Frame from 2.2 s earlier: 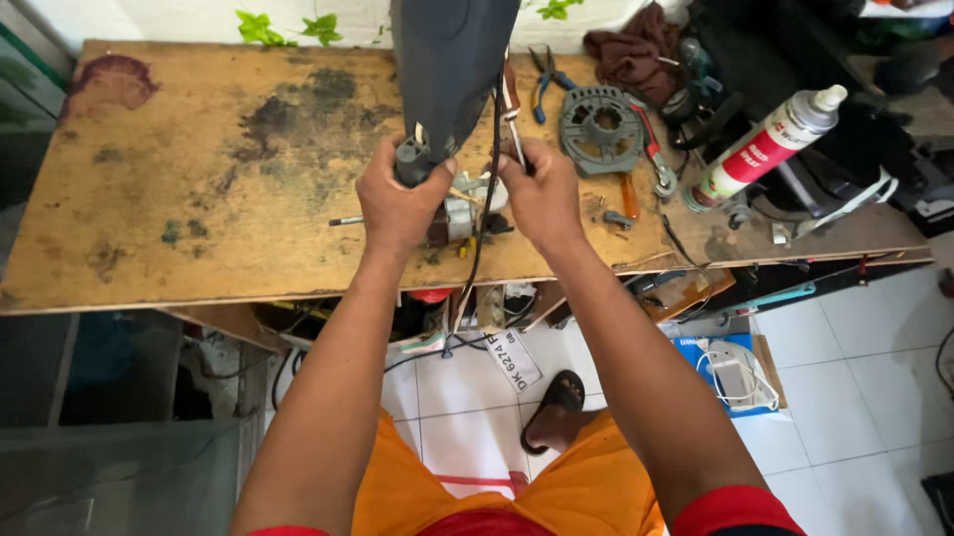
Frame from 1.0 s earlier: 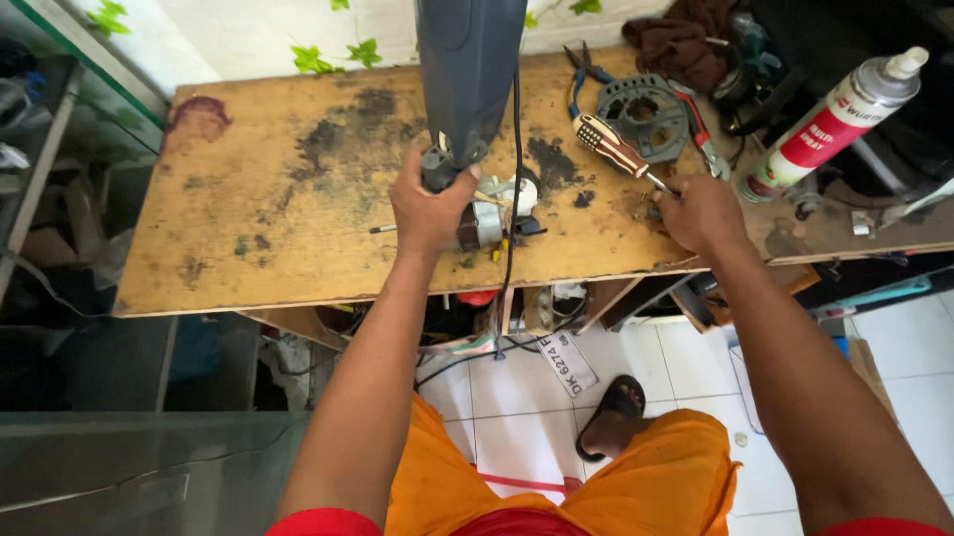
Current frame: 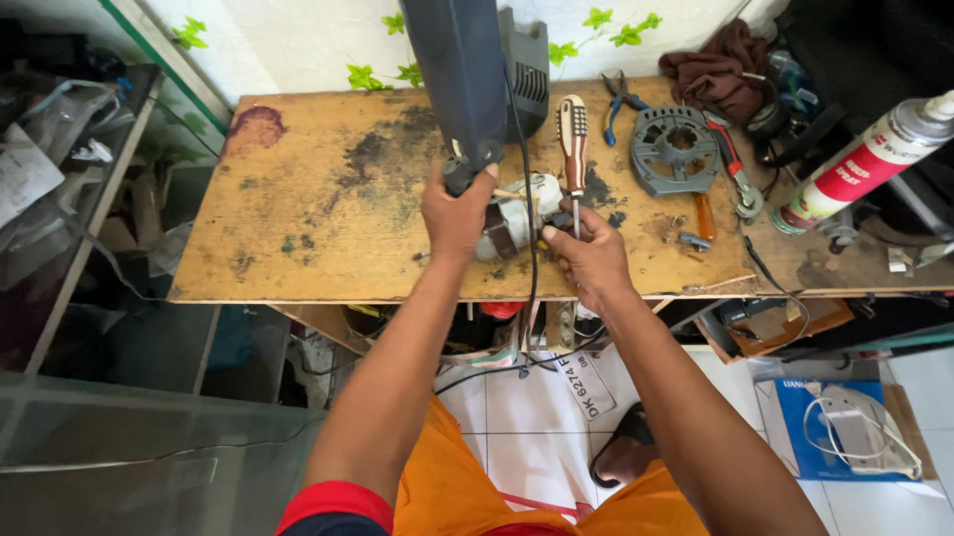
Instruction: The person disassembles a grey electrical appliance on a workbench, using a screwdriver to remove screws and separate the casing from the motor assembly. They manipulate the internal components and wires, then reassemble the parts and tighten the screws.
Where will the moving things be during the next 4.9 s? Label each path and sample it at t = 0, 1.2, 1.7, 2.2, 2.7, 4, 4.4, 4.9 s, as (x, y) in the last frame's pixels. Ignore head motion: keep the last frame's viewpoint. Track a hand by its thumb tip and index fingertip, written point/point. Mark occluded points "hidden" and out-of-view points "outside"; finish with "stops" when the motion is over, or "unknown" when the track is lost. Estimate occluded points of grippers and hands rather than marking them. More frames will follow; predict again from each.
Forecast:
long grey plastic fan arm: (459, 74) (347, 120) (333, 139) (336, 165) (327, 161) (349, 146) (350, 152) (360, 150)
screwdriver with flag-pattern handle: (574, 153) (553, 127) (587, 159) (559, 163) (558, 159) (567, 161) (565, 154) (572, 151)
metal electric motor: (510, 225) (498, 223) (494, 214) (488, 214) (488, 218) (529, 225) (533, 221) (537, 218)
left hand: (498, 173)/(475, 178) (464, 181)/(466, 204) (455, 189)/(465, 217) (453, 187)/(471, 208) (445, 193)/(467, 214) (434, 199)/(452, 225) (426, 194)/(461, 221) (444, 201)/(456, 222)
right hand: (547, 239)/(562, 214) (544, 206)/(572, 174) (547, 225)/(564, 214) (523, 214)/(542, 217) (530, 213)/(549, 224) (568, 215)/(576, 215) (570, 213)/(577, 208) (570, 210)/(579, 205)

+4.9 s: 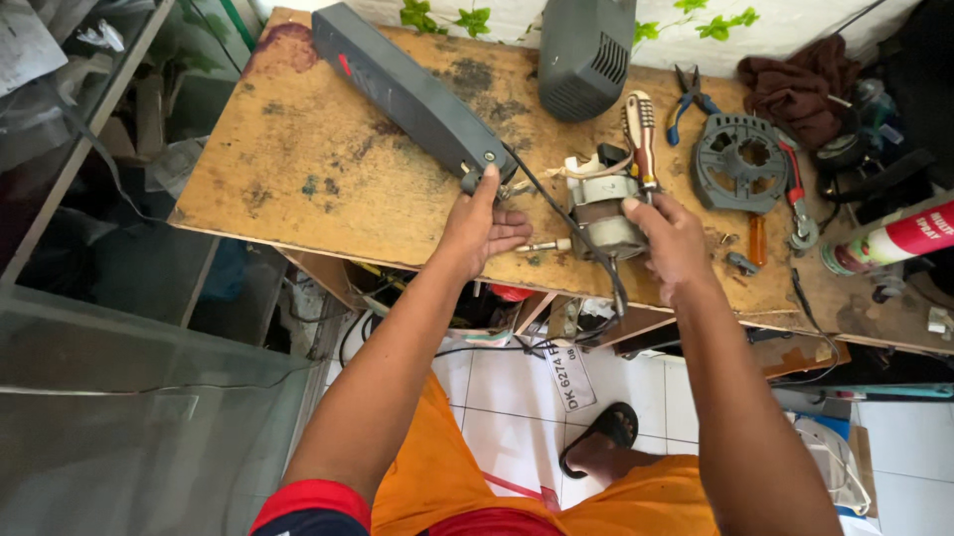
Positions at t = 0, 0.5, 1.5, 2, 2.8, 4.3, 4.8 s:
long grey plastic fan arm: (413, 98) (393, 100) (375, 99) (388, 105) (398, 109) stops
screwdriver with flag-pattern handle: (642, 144) (609, 142) (595, 83) (530, 257) (540, 282) (559, 287) (555, 288)
metal electric motor: (607, 213) (606, 218) (602, 159) (577, 179) (585, 208) stops
black power cord: (589, 246) (589, 246) (589, 246) (589, 246) (514, 259) hidden hidden
left hand: (493, 172)/(495, 196) (445, 183)/(493, 200) (438, 195)/(485, 198) (452, 198)/(471, 216) (547, 348)/(542, 351) unknown
right hand: (628, 208)/(634, 204) (630, 213)/(629, 202) (594, 202)/(645, 146) (574, 236)/(606, 195) (596, 259)/(614, 203) (607, 256)/(619, 205) (607, 258)/(617, 204)

